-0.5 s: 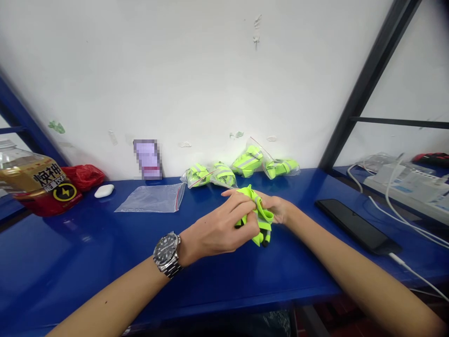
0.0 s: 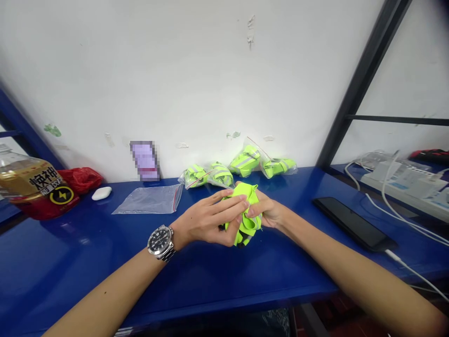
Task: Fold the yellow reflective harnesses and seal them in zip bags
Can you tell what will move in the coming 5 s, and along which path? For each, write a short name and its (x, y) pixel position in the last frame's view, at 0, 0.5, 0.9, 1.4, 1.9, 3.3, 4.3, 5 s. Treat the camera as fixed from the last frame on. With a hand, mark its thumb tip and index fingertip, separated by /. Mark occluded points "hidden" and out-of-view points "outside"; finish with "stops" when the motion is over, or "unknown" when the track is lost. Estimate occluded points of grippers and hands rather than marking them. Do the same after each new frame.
yellow reflective harness: (246, 213) (237, 192) (236, 192) (231, 195) (235, 198) (232, 207) (224, 204) (225, 212)
clear zip bag: (149, 199) (149, 199) (143, 200) (183, 186) (183, 195) (186, 216) (175, 206) (184, 202)
left hand: (233, 215)/(252, 208) (219, 199)/(231, 189) (183, 195)/(171, 200) (195, 197)/(192, 200) (220, 220)/(214, 213) (227, 225)/(222, 180) (219, 216)/(230, 182) (214, 222)/(220, 199)
right hand: (246, 214)/(234, 194) (238, 192)/(240, 177) (235, 192)/(246, 178) (231, 195)/(234, 179) (228, 197)/(235, 182) (222, 209)/(229, 198) (215, 208)/(214, 196) (215, 220)/(223, 215)

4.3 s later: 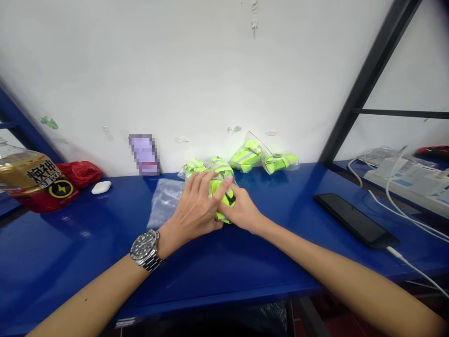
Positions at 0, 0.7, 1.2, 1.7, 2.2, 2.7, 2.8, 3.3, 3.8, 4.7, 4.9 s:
yellow reflective harness: (223, 200) (224, 208) (226, 205) (224, 210) (225, 209) (225, 190) (225, 197) (223, 201) (225, 203) (231, 211) (229, 214)
clear zip bag: (172, 202) (182, 198) (184, 195) (183, 197) (186, 195) (199, 174) (199, 173) (201, 175) (208, 176) (189, 201) (185, 199)
left hand: (218, 213)/(230, 178) (213, 218)/(219, 195) (219, 217)/(220, 177) (213, 219)/(217, 193) (218, 213)/(222, 185) (214, 192)/(209, 194) (213, 189)/(208, 193) (210, 194)/(207, 201) (218, 197)/(213, 205) (223, 216)/(224, 190) (218, 213)/(226, 191)
right hand: (214, 204)/(213, 192) (214, 217)/(221, 211) (218, 206)/(219, 197) (220, 217)/(218, 210) (217, 212)/(214, 201) (225, 204)/(220, 178) (226, 205)/(217, 182) (230, 208)/(215, 192) (230, 205)/(216, 197) (223, 210)/(223, 204) (216, 211)/(224, 208)

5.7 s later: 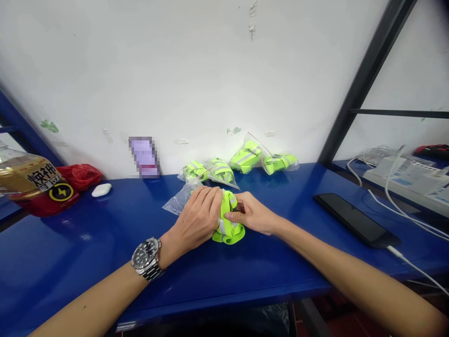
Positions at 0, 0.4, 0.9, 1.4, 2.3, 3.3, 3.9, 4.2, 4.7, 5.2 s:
yellow reflective harness: (228, 218) (223, 218) (225, 195) (220, 214) (225, 208) (227, 215) (229, 221) (227, 216) (219, 208) (221, 221)
clear zip bag: (183, 199) (186, 200) (207, 186) (191, 200) (194, 196) (208, 209) (213, 215) (213, 212) (207, 203) (213, 214)
left hand: (215, 211)/(225, 193) (216, 212)/(227, 193) (219, 210)/(221, 181) (223, 217)/(227, 201) (202, 207)/(204, 213) (210, 218)/(216, 198) (214, 222)/(220, 209) (215, 222)/(224, 195) (211, 219)/(212, 187) (212, 225)/(222, 204)
right hand: (222, 221)/(226, 215) (226, 217)/(227, 216) (235, 205)/(223, 189) (233, 221)/(219, 206) (219, 220)/(214, 214) (223, 195)/(225, 210) (214, 201)/(215, 207) (219, 198)/(221, 210) (222, 214)/(220, 209) (229, 220)/(231, 219)

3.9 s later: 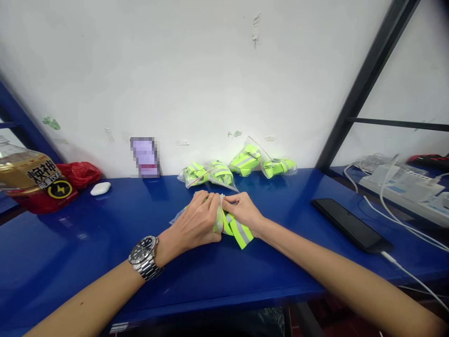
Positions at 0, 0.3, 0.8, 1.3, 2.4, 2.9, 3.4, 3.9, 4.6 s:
yellow reflective harness: (229, 223) (227, 218) (218, 209) (221, 223) (229, 208) (221, 204) (214, 203) (214, 199) (219, 205)
clear zip bag: (213, 216) (212, 214) (207, 205) (212, 216) (220, 196) (214, 198) (209, 199) (209, 198) (219, 205)
left hand: (213, 224)/(219, 211) (215, 224)/(224, 197) (211, 220)/(212, 189) (211, 227)/(221, 206) (217, 207)/(211, 215) (222, 220)/(222, 225) (222, 211)/(221, 219) (210, 202)/(205, 215) (212, 206)/(207, 218)
right hand: (214, 203)/(215, 208) (219, 199)/(221, 212) (222, 216)/(219, 211) (229, 222)/(231, 221) (222, 201)/(229, 195) (221, 205)/(229, 200) (217, 200)/(224, 198) (224, 219)/(218, 196) (229, 197)/(236, 201)

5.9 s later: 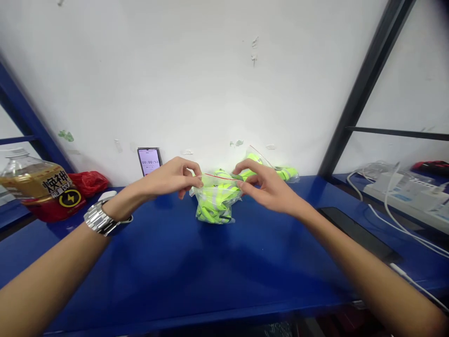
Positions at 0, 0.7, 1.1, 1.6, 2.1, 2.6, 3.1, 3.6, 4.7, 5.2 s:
yellow reflective harness: (216, 200) (218, 211) (225, 205) (225, 212) (225, 212) (226, 215) stops
clear zip bag: (216, 198) (218, 207) (225, 202) (227, 207) (228, 207) (227, 210) (226, 211) (227, 211) (228, 214) (227, 216)
left hand: (204, 184)/(200, 187) (199, 189)/(195, 190) (205, 194)/(201, 191) (237, 219)/(224, 213) (243, 229)/(225, 217) (206, 187)/(199, 188) (203, 186)/(200, 189) (199, 190)/(197, 191) (215, 196)/(214, 198) (221, 198)/(217, 202)
right hand: (244, 187)/(234, 178) (246, 191)/(246, 192) (248, 184)/(247, 187) (252, 188)/(247, 196) (256, 189)/(251, 195) (254, 186)/(255, 190) (258, 186)/(250, 187) (260, 188)/(254, 195) (245, 196)/(245, 200) (239, 197)/(239, 202)

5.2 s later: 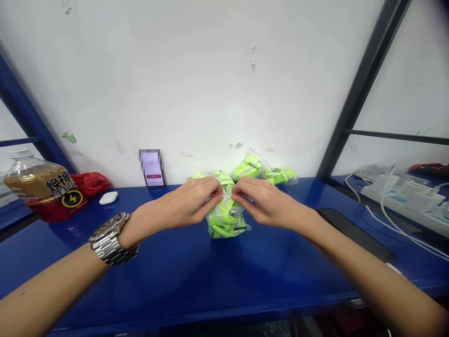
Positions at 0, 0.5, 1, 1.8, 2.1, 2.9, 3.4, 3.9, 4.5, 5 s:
yellow reflective harness: (226, 216) (226, 219) (225, 220) (159, 250) (170, 213) (179, 181) stops
clear zip bag: (227, 215) (227, 218) (225, 218) (163, 255) (172, 216) (179, 182) (178, 186) stops
zip bag with yellow harness inside: (198, 177) (198, 177) (198, 177) (198, 177) (187, 187) (217, 209) (218, 217) (227, 221) (231, 216) (225, 207)
left hand: (220, 198)/(217, 202) (222, 200)/(218, 207) (202, 203)/(198, 209) (152, 273)/(163, 262) (166, 236)/(171, 223) (191, 191)/(189, 194) (227, 211)/(215, 224) (227, 213)/(234, 228) (217, 218)/(215, 229) (196, 203)/(196, 202)
right hand: (238, 197)/(238, 203) (233, 203)/(234, 208) (242, 199)/(242, 205) (200, 194)/(194, 179) (206, 176)/(201, 177) (219, 197)/(231, 201) (214, 201)/(223, 210) (218, 210)/(230, 219) (240, 213)/(252, 221) (247, 203)/(245, 205)

